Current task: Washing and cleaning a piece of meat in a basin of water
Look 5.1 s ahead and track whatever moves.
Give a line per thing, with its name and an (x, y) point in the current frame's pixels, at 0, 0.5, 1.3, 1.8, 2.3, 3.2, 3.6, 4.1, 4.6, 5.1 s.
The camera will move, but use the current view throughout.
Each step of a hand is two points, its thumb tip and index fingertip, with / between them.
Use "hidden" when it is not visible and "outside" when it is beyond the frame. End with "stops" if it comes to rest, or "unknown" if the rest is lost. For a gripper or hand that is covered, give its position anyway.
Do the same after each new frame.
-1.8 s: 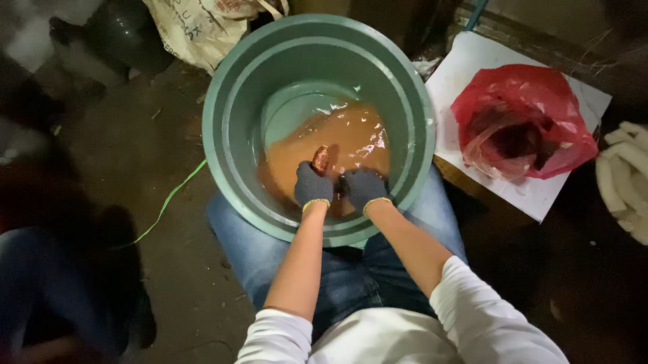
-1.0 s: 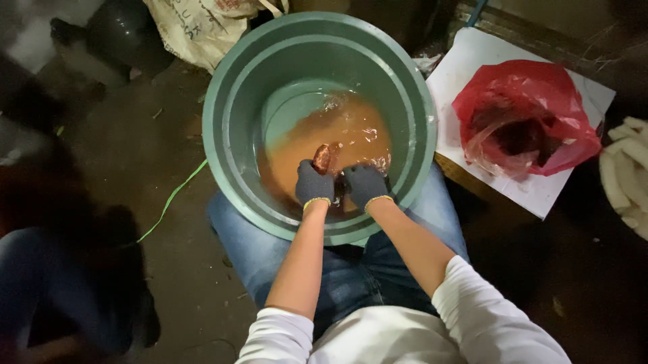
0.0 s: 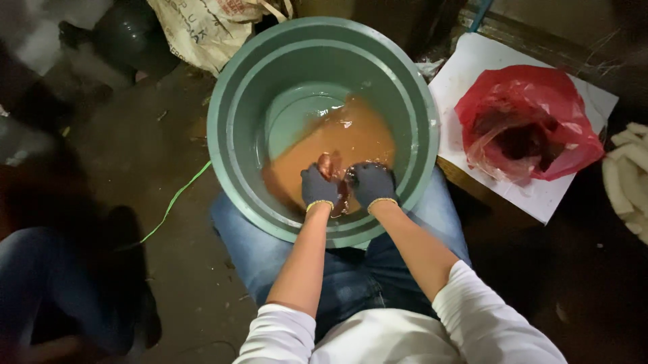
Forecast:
reddish-brown piece of meat: (327, 166) (336, 181) (332, 178) (330, 175) (325, 176) (337, 184) (339, 184) (336, 181) (341, 185) (329, 186)
small pale scrubber: hidden hidden hidden hidden (351, 162) (346, 170) (346, 169) (342, 173) (351, 165) (353, 165)
left hand: (336, 178)/(322, 172) (338, 184)/(326, 174) (339, 195)/(332, 188) (330, 183)/(323, 175) (333, 186)/(314, 172) (338, 194)/(335, 175) (337, 193)/(337, 171) (332, 197)/(326, 171) (341, 193)/(338, 178) (327, 168)/(321, 167)
right hand: (350, 180)/(353, 175) (355, 172)/(363, 169) (353, 173)/(362, 169) (354, 169)/(361, 168) (347, 169)/(355, 165) (347, 179)/(352, 165) (349, 177)/(354, 163) (343, 182)/(347, 169) (345, 178)/(354, 169) (349, 175)/(358, 162)

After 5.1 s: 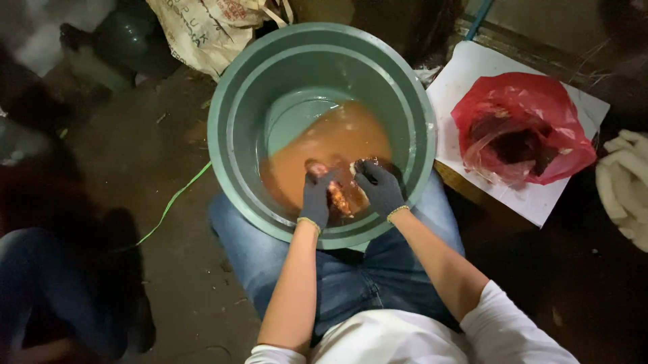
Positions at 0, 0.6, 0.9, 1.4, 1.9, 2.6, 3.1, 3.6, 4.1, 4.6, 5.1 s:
reddish-brown piece of meat: (330, 188) (316, 178) (333, 182) (321, 179) (312, 182) (313, 182) (330, 172) (328, 172) (323, 170) stops
small pale scrubber: (353, 168) (340, 184) (347, 177) (341, 183) (336, 187) (338, 189) (349, 168) (347, 175) (342, 175) (346, 170) (339, 180)
left hand: (328, 170)/(322, 170) (316, 167)/(311, 171) (345, 174)/(327, 177) (331, 175)/(312, 170) (306, 164)/(306, 174) (306, 166)/(301, 172) (332, 172)/(319, 164) (330, 171)/(318, 163) (323, 167)/(311, 160) stops
right hand: (350, 177)/(359, 165) (340, 194)/(344, 176) (347, 187)/(351, 173) (341, 191)/(343, 186) (338, 196)/(340, 180) (338, 201)/(339, 185) (350, 178)/(357, 166) (347, 184)/(354, 170) (341, 188)/(344, 171) (343, 180)/(353, 163) (337, 192)/(341, 175)

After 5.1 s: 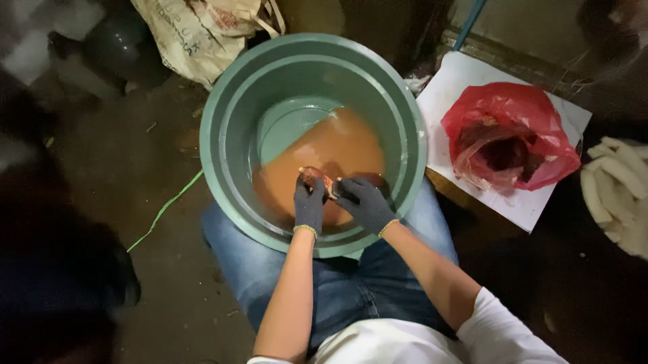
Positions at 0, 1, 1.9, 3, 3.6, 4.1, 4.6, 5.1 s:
reddish-brown piece of meat: (318, 180) (314, 180) (316, 181) (316, 181) (318, 183) (325, 188) (325, 190) (329, 192)

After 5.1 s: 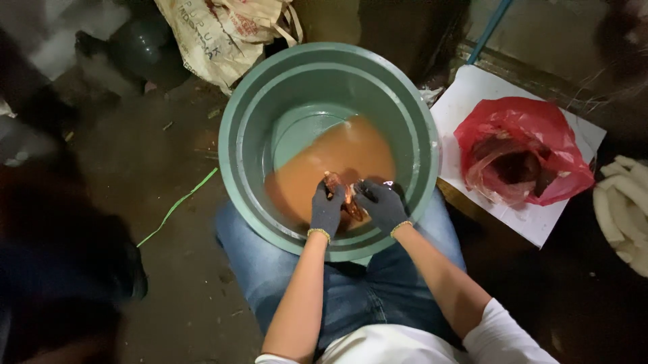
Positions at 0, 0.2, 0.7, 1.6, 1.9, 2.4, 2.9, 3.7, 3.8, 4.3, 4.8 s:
reddish-brown piece of meat: (340, 194) (338, 194) (337, 193) (311, 183) (329, 166) (344, 192) (346, 211) (335, 193) stops
small pale scrubber: (353, 190) (349, 190) (349, 192) (348, 192) (355, 191) (362, 180) (359, 184) (351, 185) stops
left hand: (343, 183)/(331, 178) (338, 181)/(327, 176) (343, 185)/(328, 178) (318, 172)/(298, 170) (342, 170)/(324, 154) (352, 200)/(343, 188) (341, 203)/(337, 208) (351, 190)/(331, 183) (345, 189)/(327, 184) (345, 181)/(334, 185) (342, 182)/(331, 185)
right hand: (350, 197)/(360, 187) (349, 198)/(352, 189) (347, 203)/(354, 192) (352, 196)/(356, 195) (358, 198)/(360, 195) (360, 184)/(367, 185) (354, 189)/(362, 185) (352, 191)/(356, 184) (350, 194)/(354, 184) (347, 194)/(355, 187) (341, 193)/(349, 184)

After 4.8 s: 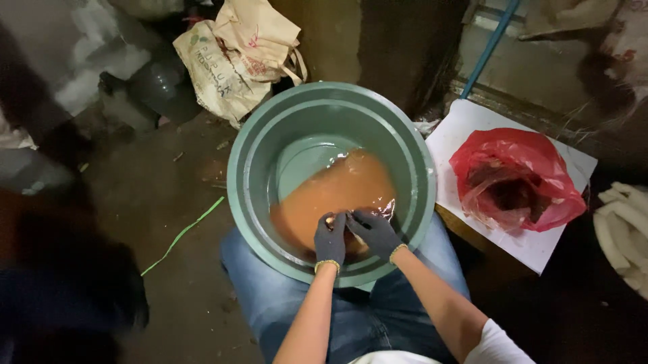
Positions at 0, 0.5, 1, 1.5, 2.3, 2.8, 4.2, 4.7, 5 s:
left hand: (344, 212)/(333, 214) (335, 209)/(331, 211) (332, 210)/(330, 214) (332, 209)/(329, 213) (337, 212)/(332, 214) (341, 212)/(338, 217) (327, 211)/(327, 216) (335, 212)/(334, 216) (325, 213)/(328, 216)
right hand: (343, 223)/(350, 214) (355, 218)/(363, 217) (346, 229)/(351, 218) (353, 224)/(364, 219) (350, 229)/(356, 219) (349, 227)/(355, 212) (354, 228)/(359, 212) (348, 233)/(354, 213) (355, 230)/(360, 219)

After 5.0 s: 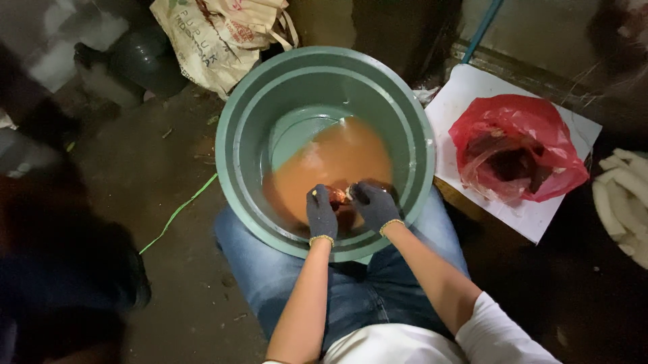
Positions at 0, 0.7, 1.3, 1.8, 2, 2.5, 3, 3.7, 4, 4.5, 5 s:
reddish-brown piece of meat: (335, 195) (329, 194) (319, 194) (316, 196) (315, 193) (310, 194) (311, 194) (318, 197) (321, 198) (327, 197) (330, 196)
small pale scrubber: (350, 191) (351, 191) (353, 190) (349, 197) (345, 199) (344, 192) (344, 193) (339, 188) (331, 191) (334, 190) (335, 185)
left hand: (319, 185)/(323, 188) (315, 181)/(321, 187) (295, 183)/(304, 190) (288, 187)/(301, 193) (288, 185)/(299, 192) (285, 186)/(297, 191) (286, 186)/(295, 192) (300, 182)/(308, 189) (307, 185)/(311, 192) (318, 185)/(320, 191) (324, 184)/(321, 187)
right hand: (351, 201)/(357, 190) (353, 200)/(358, 185) (353, 198)/(361, 192) (350, 199)/(352, 197) (351, 205)/(350, 199) (349, 196)/(346, 190) (349, 200)/(347, 193) (338, 196)/(344, 187) (332, 203)/(333, 183) (333, 203)/(337, 183) (331, 197)/(335, 184)

